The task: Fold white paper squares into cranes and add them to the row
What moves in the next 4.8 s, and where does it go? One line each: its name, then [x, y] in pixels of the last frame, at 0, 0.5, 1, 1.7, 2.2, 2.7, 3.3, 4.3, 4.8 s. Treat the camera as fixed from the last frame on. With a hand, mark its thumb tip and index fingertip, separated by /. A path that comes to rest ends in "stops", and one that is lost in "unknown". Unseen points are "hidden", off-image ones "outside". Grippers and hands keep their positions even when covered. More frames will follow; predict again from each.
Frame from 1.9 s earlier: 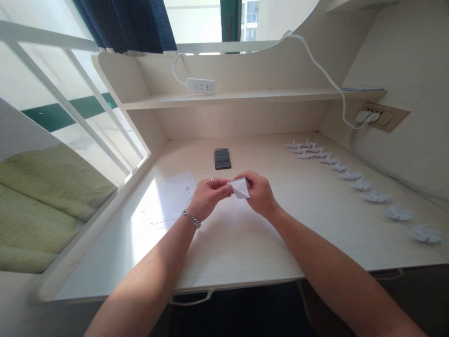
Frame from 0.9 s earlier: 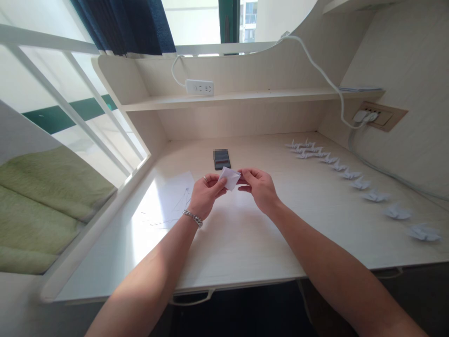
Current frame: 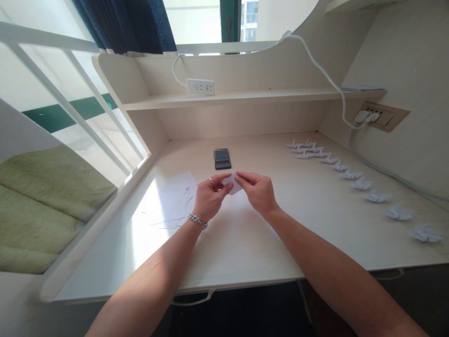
left hand: [234, 185]/[232, 175] [235, 186]/[232, 178] [236, 187]/[234, 177] [236, 188]/[235, 178] [237, 189]/[235, 181] [236, 189]/[235, 181] [235, 189]/[235, 179] [240, 191]/[234, 187] [231, 178]/[230, 184]

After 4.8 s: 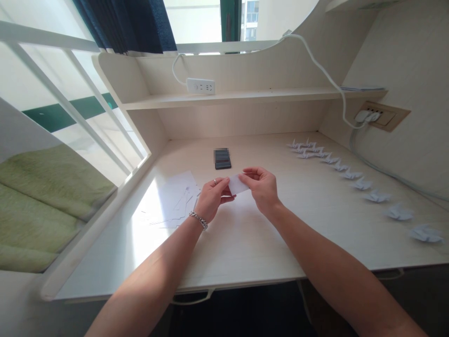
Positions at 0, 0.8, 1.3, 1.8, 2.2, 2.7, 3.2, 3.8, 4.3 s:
partly folded white paper: [239, 184] [238, 183] [239, 184] [234, 179] [231, 176] [231, 177] [231, 179] [231, 181] [229, 191]
left hand: [231, 178]/[230, 184] [240, 188]/[232, 195] [241, 191]/[235, 199] [238, 187]/[230, 195] [237, 185]/[230, 193] [237, 186]/[232, 193] [238, 184]/[234, 196] [233, 185]/[228, 184] [232, 186]/[227, 186]
right hand: [238, 174]/[243, 172] [239, 174]/[244, 171] [240, 174]/[246, 171] [233, 184]/[237, 176] [232, 184]/[236, 174] [241, 175]/[249, 168] [231, 182]/[233, 188] stops

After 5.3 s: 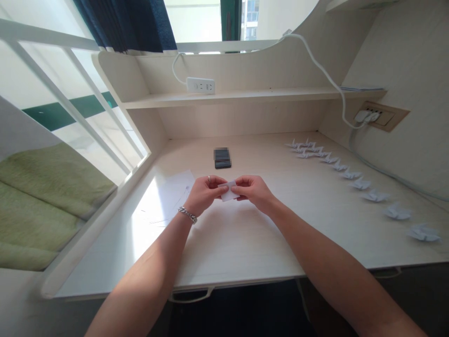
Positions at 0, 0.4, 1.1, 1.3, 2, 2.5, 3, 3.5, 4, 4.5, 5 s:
left hand: [232, 188]/[228, 186] [230, 188]/[228, 186] [226, 188]/[226, 186] [226, 188]/[226, 187] [227, 191]/[227, 189] [229, 192]/[229, 190] [225, 183]/[228, 180] [231, 184]/[226, 182] [223, 175]/[222, 173] [230, 183]/[225, 178] [230, 184]/[226, 180]

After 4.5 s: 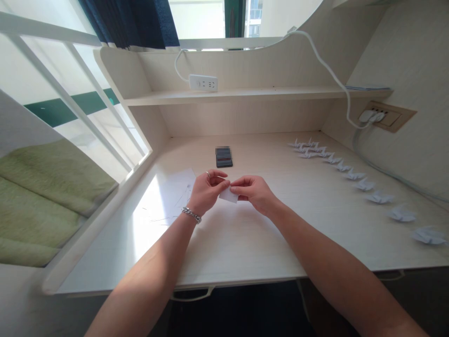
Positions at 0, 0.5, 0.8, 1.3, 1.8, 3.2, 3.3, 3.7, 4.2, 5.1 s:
partly folded white paper: [229, 193] [229, 194] [229, 196] [228, 196] [230, 195] [231, 196] [233, 195] [216, 183] [231, 195] [235, 195]
left hand: [232, 182]/[227, 177] [232, 183]/[228, 179] [231, 183]/[228, 179] [234, 187]/[229, 180] [231, 180]/[230, 182] [232, 184]/[230, 190] [234, 185]/[232, 190] [215, 172]/[213, 177] [229, 187]/[228, 192] [229, 191]/[230, 194]

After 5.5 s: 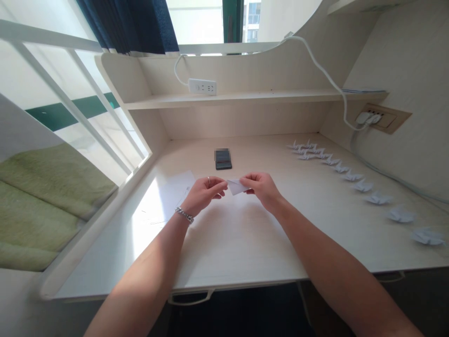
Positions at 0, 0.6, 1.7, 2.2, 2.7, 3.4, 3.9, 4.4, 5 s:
partly folded white paper: [236, 187] [227, 181] [229, 191] stops
left hand: [228, 185]/[226, 188] [233, 185]/[228, 182] [236, 190]/[233, 187] [233, 188]/[232, 188] [233, 188]/[233, 188] [234, 190]/[234, 191] [234, 192]/[237, 190] [231, 192]/[234, 189] [233, 186]/[233, 187]
right hand: [240, 179]/[241, 183] [232, 186]/[233, 192] [234, 189]/[237, 188] [236, 188]/[235, 185] [237, 187]/[236, 184] [236, 184]/[235, 186] stops

